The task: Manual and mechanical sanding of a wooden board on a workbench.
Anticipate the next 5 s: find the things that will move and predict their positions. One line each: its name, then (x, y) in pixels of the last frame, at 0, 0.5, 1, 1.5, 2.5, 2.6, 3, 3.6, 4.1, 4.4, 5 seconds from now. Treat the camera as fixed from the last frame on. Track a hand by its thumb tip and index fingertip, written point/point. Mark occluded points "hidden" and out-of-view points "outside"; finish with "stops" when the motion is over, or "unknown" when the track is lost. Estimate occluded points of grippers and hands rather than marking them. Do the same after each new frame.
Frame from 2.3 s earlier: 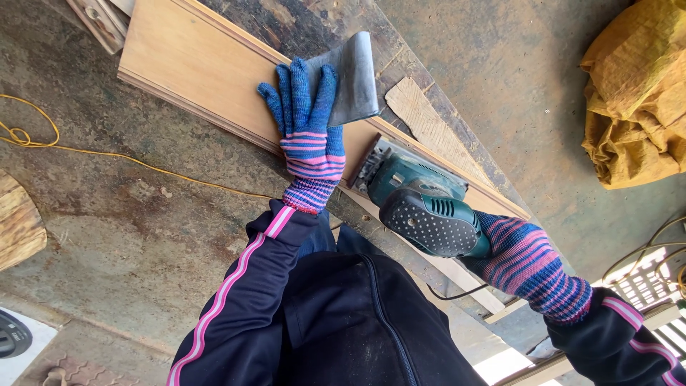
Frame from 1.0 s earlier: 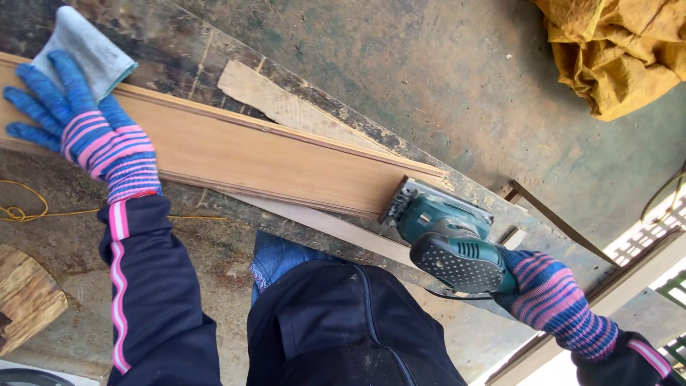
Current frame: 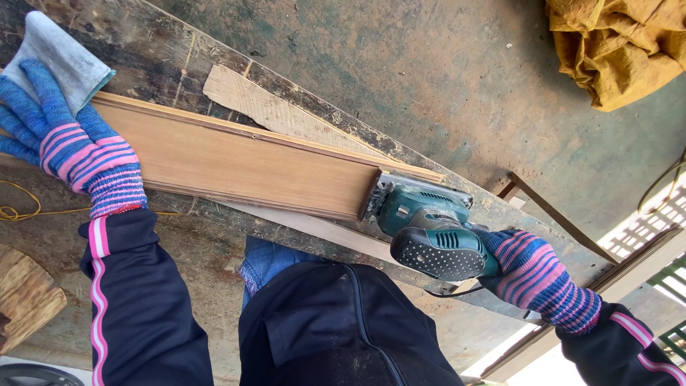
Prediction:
teal electric sander: (427, 227) (422, 227) (414, 227) (402, 228) (374, 223) (369, 222) (353, 217) (323, 209) (301, 205) (282, 205) (248, 193)
folded gray sandpaper: (64, 61) (63, 61) (74, 68) (80, 67) (93, 65) (94, 67) (96, 67) (96, 72) (104, 79) (100, 82) (95, 84)
left hand: (73, 95)/(14, 60) (89, 96)/(30, 61) (99, 98)/(35, 65) (102, 93)/(50, 66) (110, 105)/(57, 63) (114, 102)/(59, 65) (117, 103)/(57, 66) (122, 115)/(57, 73) (123, 114)/(67, 78) (118, 116)/(64, 80) (117, 120)/(59, 81)
right hand: (476, 277)/(462, 232) (470, 279)/(456, 237) (454, 280)/(449, 244) (443, 282)/(437, 245) (415, 282)/(414, 245) (409, 280)/(407, 245) (397, 277)/(394, 243) (363, 273)/(363, 236) (341, 268)/(337, 231) (322, 266)/(318, 228) (287, 259)/(288, 220)

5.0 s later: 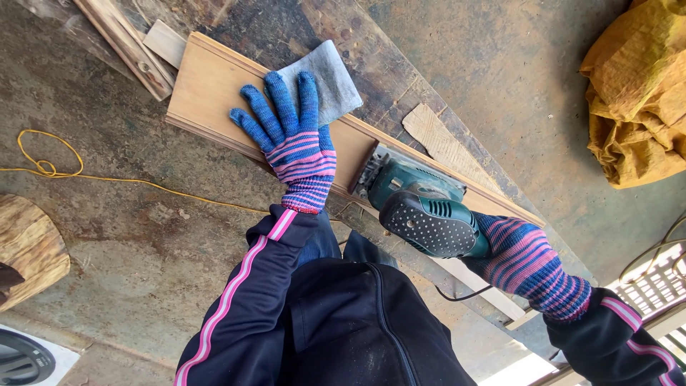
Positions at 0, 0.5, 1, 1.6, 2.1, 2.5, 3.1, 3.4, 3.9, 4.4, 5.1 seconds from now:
teal electric sander: (417, 199) (411, 188) (395, 175) (520, 251) (531, 239) (532, 229) (530, 226) (528, 225) (525, 221) (513, 218) (471, 218)
folded gray sandpaper: (327, 83) (331, 97) (294, 87) outside outside outside (288, 2) outside (312, 5) (320, 4) (324, 6)
left hand: (323, 115)/(303, 74) (324, 121)/(311, 88) (299, 125)/(284, 93) (295, 30)/outside (311, 35)/outside (299, 34)/outside (298, 44)/(269, 8) (308, 38)/(277, 0) (318, 35)/outside (325, 39)/outside (332, 37)/outside
right hand: (457, 260)/(455, 228) (452, 252)/(448, 219) (441, 238)/(442, 210) (543, 302)/(549, 280) (556, 289)/(557, 265) (566, 278)/(562, 247) (567, 273)/(561, 237) (568, 272)/(560, 239) (560, 266)/(558, 237) (557, 264)/(554, 235) (544, 267)/(541, 246)

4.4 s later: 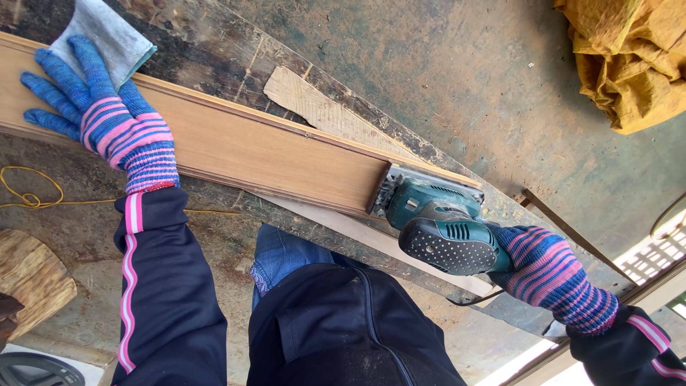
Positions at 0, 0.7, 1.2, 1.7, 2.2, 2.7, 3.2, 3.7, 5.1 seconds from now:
teal electric sander: (437, 219) (424, 215) (419, 210) (399, 205) (356, 206) (318, 201) (295, 190) (264, 184) (440, 241)
folded gray sandpaper: (110, 40) (108, 42) (118, 45) (125, 45) (122, 57) (121, 68) (128, 76) (121, 109) (122, 43)
left hand: (132, 74)/(74, 36) (133, 72)/(75, 39) (144, 79)/(88, 41) (145, 85)/(88, 44) (140, 97)/(82, 59) (143, 107)/(80, 65) (148, 111)/(92, 74) (124, 134)/(96, 107) (132, 80)/(92, 45)
right hand: (489, 269)/(486, 233) (508, 264)/(505, 238) (497, 265)/(494, 241) (451, 256)/(447, 226) (397, 266)/(393, 231) (360, 266)/(356, 228) (335, 255)/(333, 214) (304, 248)/(304, 207) (452, 310)/(469, 286)

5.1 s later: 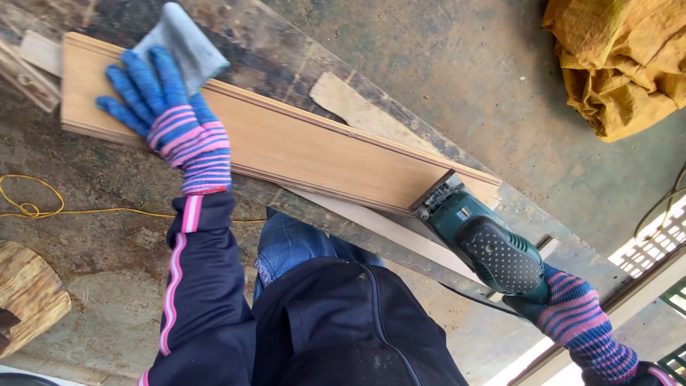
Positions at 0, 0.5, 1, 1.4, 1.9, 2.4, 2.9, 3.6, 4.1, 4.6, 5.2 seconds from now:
teal electric sander: (480, 234) (480, 220) (472, 211) (472, 210) (466, 208) (458, 207) (451, 205) (444, 205) (440, 203) (430, 198) (415, 192)
folded gray sandpaper: (190, 49) (182, 47) (168, 52) (179, 52) (178, 62) (191, 57) (194, 57) (206, 61) stops
left hand: (195, 85)/(162, 51) (197, 79)/(158, 46) (202, 85)/(165, 54) (201, 86)/(162, 55) (190, 89)/(150, 62) (202, 89)/(164, 59) (204, 88)/(171, 60) (207, 85)/(176, 54) (210, 88)/(179, 55) (213, 92)/(179, 56) (217, 100)/(179, 53)
right hand: (501, 298)/(513, 274) (519, 267)/(512, 238) (523, 254)/(509, 219) (523, 253)/(504, 215) (513, 250)/(498, 216) (506, 251)/(495, 219) (494, 250)/(487, 219) (499, 235)/(493, 210) (495, 231)/(490, 217) (482, 223)/(476, 214) (458, 214)/(451, 212)

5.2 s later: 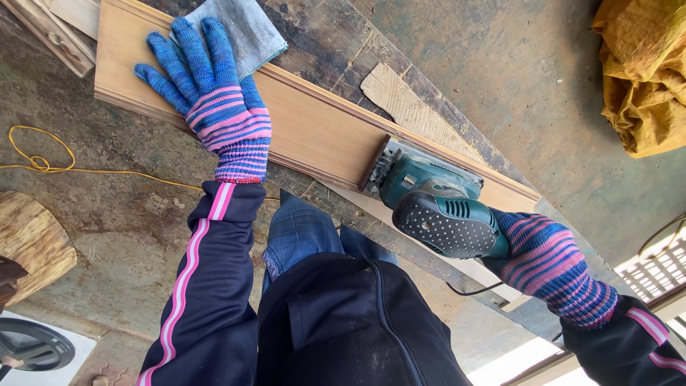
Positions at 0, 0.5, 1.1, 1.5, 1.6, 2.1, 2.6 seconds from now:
teal electric sander: (435, 198) (420, 182) (393, 176) (375, 169) (367, 161) (487, 208) (518, 252)
folded gray sandpaper: (244, 36) (252, 31) (251, 22) (251, 20) (253, 20) (248, 16) (240, 29)
left hand: (245, 78)/(212, 23) (254, 62)/(219, 12) (250, 53)/(224, 10) (257, 52)/(217, 6) (255, 53)/(218, 7) (246, 62)/(220, 12) (245, 75)/(217, 30)
right hand: (478, 228)/(470, 224) (478, 231)/(460, 232) (430, 189)/(419, 186) (422, 171)/(407, 181) (428, 172)/(418, 184) (506, 280)/(521, 249) (542, 314)/(551, 285)

